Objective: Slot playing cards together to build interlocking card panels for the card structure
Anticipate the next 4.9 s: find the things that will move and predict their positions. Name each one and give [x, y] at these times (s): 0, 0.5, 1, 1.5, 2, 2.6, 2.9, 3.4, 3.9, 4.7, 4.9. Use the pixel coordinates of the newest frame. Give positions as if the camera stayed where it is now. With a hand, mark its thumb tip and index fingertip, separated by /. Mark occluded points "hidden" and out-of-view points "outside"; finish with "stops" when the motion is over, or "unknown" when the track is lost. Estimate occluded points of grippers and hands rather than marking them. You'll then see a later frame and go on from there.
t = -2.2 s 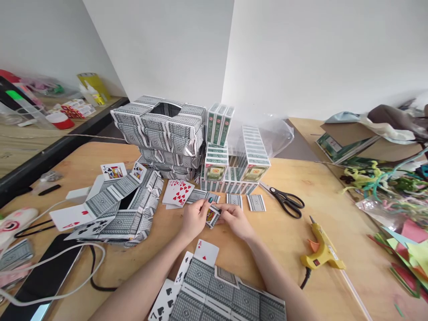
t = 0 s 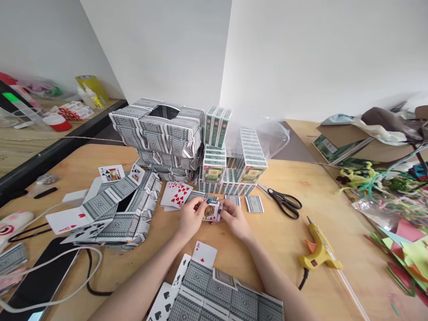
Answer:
left hand: [206, 202]/[207, 204] [209, 208]/[212, 209] [208, 205]/[210, 207] [210, 208]/[211, 200] [210, 208]/[211, 204] [207, 209]/[211, 202] [209, 208]/[209, 200] [206, 208]/[213, 201] [207, 208]/[219, 204] [212, 210]/[215, 207] [210, 211]/[214, 207]
right hand: [218, 211]/[214, 207] [218, 209]/[214, 213] [218, 209]/[215, 209] [223, 204]/[221, 205] [222, 206]/[220, 208] [224, 205]/[221, 208] [224, 204]/[220, 203] [221, 205]/[219, 211] [219, 206]/[217, 207] [223, 207]/[221, 209] [222, 208]/[220, 211]

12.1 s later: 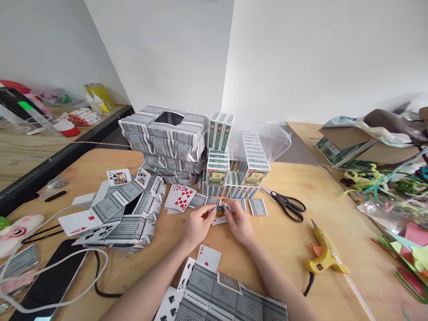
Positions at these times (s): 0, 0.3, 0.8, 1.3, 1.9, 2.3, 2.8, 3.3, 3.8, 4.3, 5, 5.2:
left hand: [215, 211]/[218, 206] [214, 213]/[219, 207] [210, 213]/[218, 205] [212, 211]/[218, 206] [214, 210]/[218, 203] [211, 209]/[216, 203] [211, 209]/[218, 201] [207, 207]/[208, 201] [214, 215]/[214, 210] [212, 215]/[205, 206] [216, 222]/[217, 203] [220, 221]/[219, 200]
right hand: [226, 210]/[223, 206] [225, 212]/[223, 214] [226, 214]/[225, 215] [227, 213]/[224, 212] [229, 206]/[229, 205] [226, 206]/[222, 210] [225, 209]/[220, 214] [230, 203]/[223, 204] [230, 202]/[227, 206] [231, 201]/[224, 202] [226, 211]/[220, 208] [227, 208]/[221, 207]

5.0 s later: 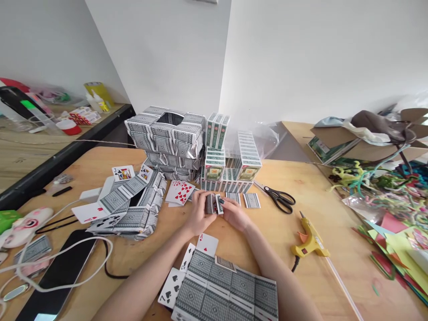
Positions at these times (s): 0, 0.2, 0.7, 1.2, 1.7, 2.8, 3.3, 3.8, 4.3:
left hand: [213, 214]/[214, 197] [217, 213]/[216, 194] [221, 214]/[214, 193] [220, 214]/[216, 193] [219, 214]/[216, 193] [223, 217]/[218, 191] [216, 213]/[218, 194] stops

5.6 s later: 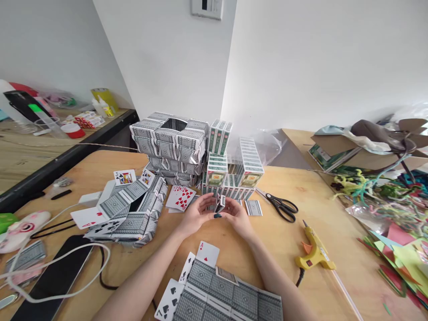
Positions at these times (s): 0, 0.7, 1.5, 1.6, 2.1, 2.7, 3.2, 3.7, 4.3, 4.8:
left hand: [217, 215]/[215, 194] [213, 216]/[217, 198] [212, 216]/[218, 199] [212, 216]/[217, 199] [212, 216]/[217, 200] [212, 215]/[216, 199] [216, 217]/[218, 199] [215, 217]/[220, 203] [202, 206]/[208, 209] [217, 272]/[227, 253]
right hand: [221, 215]/[221, 199] [222, 218]/[223, 198] [223, 209]/[216, 209] [223, 208]/[216, 211] [222, 208]/[220, 218] [219, 214]/[215, 208] [223, 212]/[219, 216] [223, 209]/[224, 219] [231, 205]/[228, 210] [262, 220]/[256, 215]

